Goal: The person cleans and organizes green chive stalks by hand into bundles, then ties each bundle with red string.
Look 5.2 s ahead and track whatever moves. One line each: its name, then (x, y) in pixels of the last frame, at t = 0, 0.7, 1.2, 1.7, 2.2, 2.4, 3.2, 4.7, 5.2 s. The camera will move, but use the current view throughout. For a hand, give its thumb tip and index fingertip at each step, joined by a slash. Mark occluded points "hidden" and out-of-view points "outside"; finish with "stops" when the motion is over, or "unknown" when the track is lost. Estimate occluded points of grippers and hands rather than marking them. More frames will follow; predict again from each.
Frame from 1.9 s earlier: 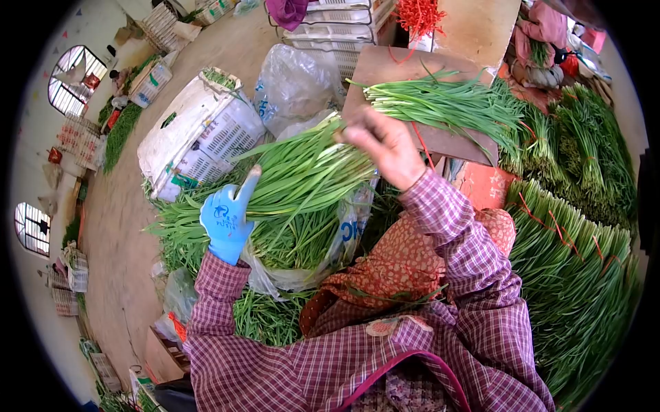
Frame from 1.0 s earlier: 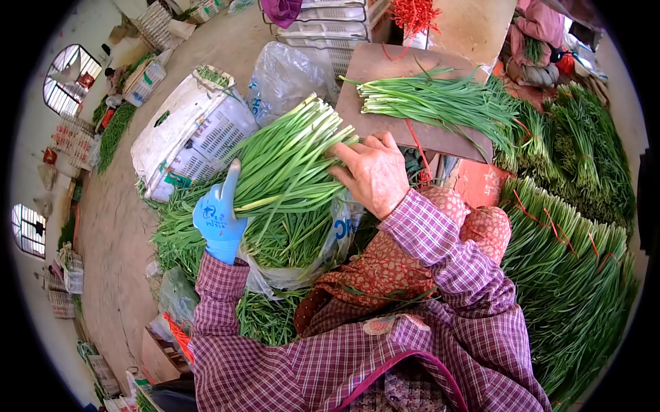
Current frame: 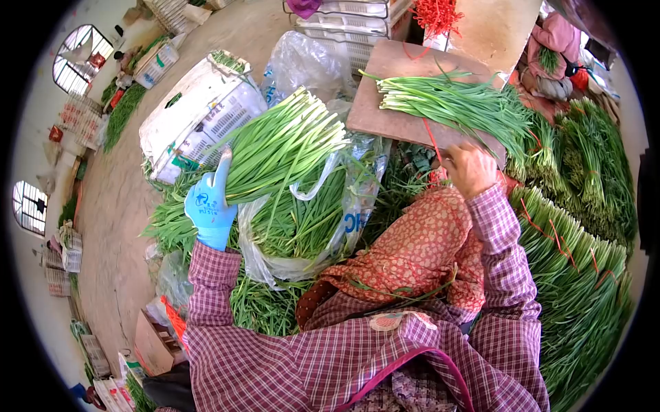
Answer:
bunch of green chives: (276, 154) (271, 150) (287, 145) (286, 145) (294, 149) (299, 146) (304, 163) (299, 178) (254, 154)
left hand: (236, 186)/(226, 151) (232, 185)/(222, 150) (241, 183)/(233, 143) (254, 178)/(233, 141) (258, 179)/(239, 143) (262, 178)/(245, 143) (262, 189)/(265, 150) (243, 201)/(266, 165) (259, 210)/(251, 182)
right hand: (449, 160)/(452, 158) (430, 150)/(436, 146) (362, 146)/(359, 133) (346, 184)/(348, 157) (353, 157)/(355, 138) (361, 146)/(357, 133) (362, 165)/(360, 155) (355, 163)/(370, 152) (434, 159)/(439, 156)

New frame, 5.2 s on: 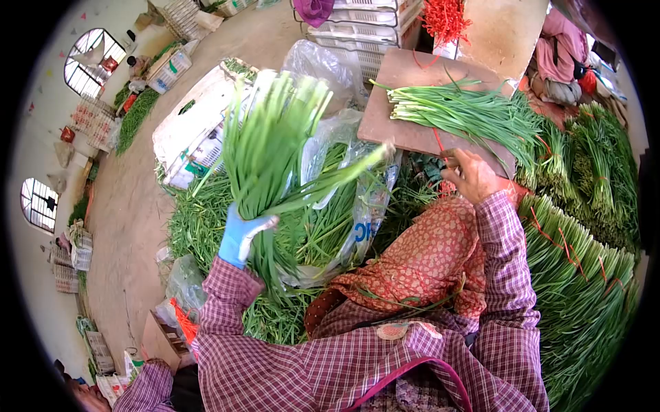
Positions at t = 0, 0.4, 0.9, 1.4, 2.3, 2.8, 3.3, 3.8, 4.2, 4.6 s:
bunch of green chives: (266, 165) (290, 174) (314, 186) (287, 199) (410, 221) (366, 232) (378, 229) (380, 234) (329, 237) (394, 233)
left hand: (270, 219)/(263, 192) (285, 231)/(300, 225) (297, 243)/(312, 236) (281, 252)/(297, 249) (411, 298)/(421, 266) (307, 179)/(333, 154) (333, 173)/(344, 163) (282, 159)/(298, 157) (218, 140)/(234, 122) (319, 140)/(348, 116)
right hand: (443, 170)/(448, 167) (403, 157)/(410, 151) (354, 151)/(355, 137) (475, 114)/(480, 114) (436, 165)/(391, 166) (349, 211)/(356, 156) (358, 188)/(362, 151) (425, 140)/(418, 128) (500, 82)/(491, 80) (407, 118)/(387, 117)

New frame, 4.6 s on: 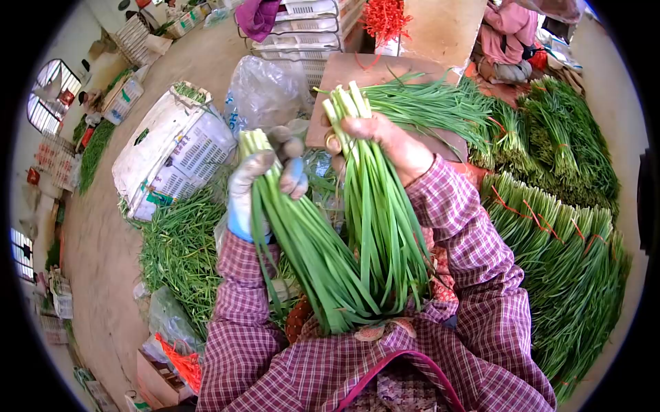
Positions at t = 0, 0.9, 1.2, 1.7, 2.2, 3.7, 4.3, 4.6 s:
bunch of green chives: (345, 232) (328, 246) (333, 243) (334, 250) (336, 247) (343, 245) (334, 248) (336, 246)
left hand: (261, 155)/(286, 127) (291, 183)/(303, 161) (282, 194)/(317, 159) (280, 195)/(304, 164) (283, 193)/(308, 168) (304, 189)/(317, 171) (288, 198)/(307, 162) (284, 201)/(304, 173)
right hand: (341, 121)/(324, 123) (329, 211)/(333, 185) (337, 197)/(325, 213) (337, 211)/(329, 202) (348, 169)/(347, 160) (316, 165)/(318, 169) (445, 111)/(442, 108) (346, 183)/(349, 174)

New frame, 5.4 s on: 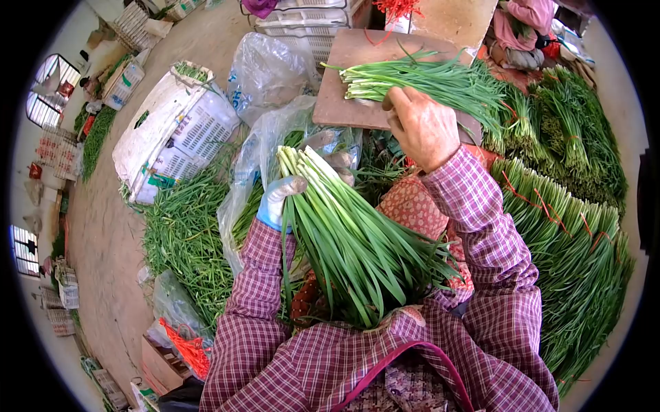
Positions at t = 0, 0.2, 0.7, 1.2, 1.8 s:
bunch of green chives: (345, 229) (349, 228) (350, 228) (359, 238) (211, 137)
left hand: (292, 182)/(309, 162) (298, 181)/(314, 168) (303, 182)/(314, 174) (310, 178)/(310, 150) (83, 120)/(86, 101)
right hand: (383, 111)/(394, 104) (349, 147)/(356, 138) (424, 34)/(424, 40) (283, 170)/(273, 143) (380, 178)/(380, 164)

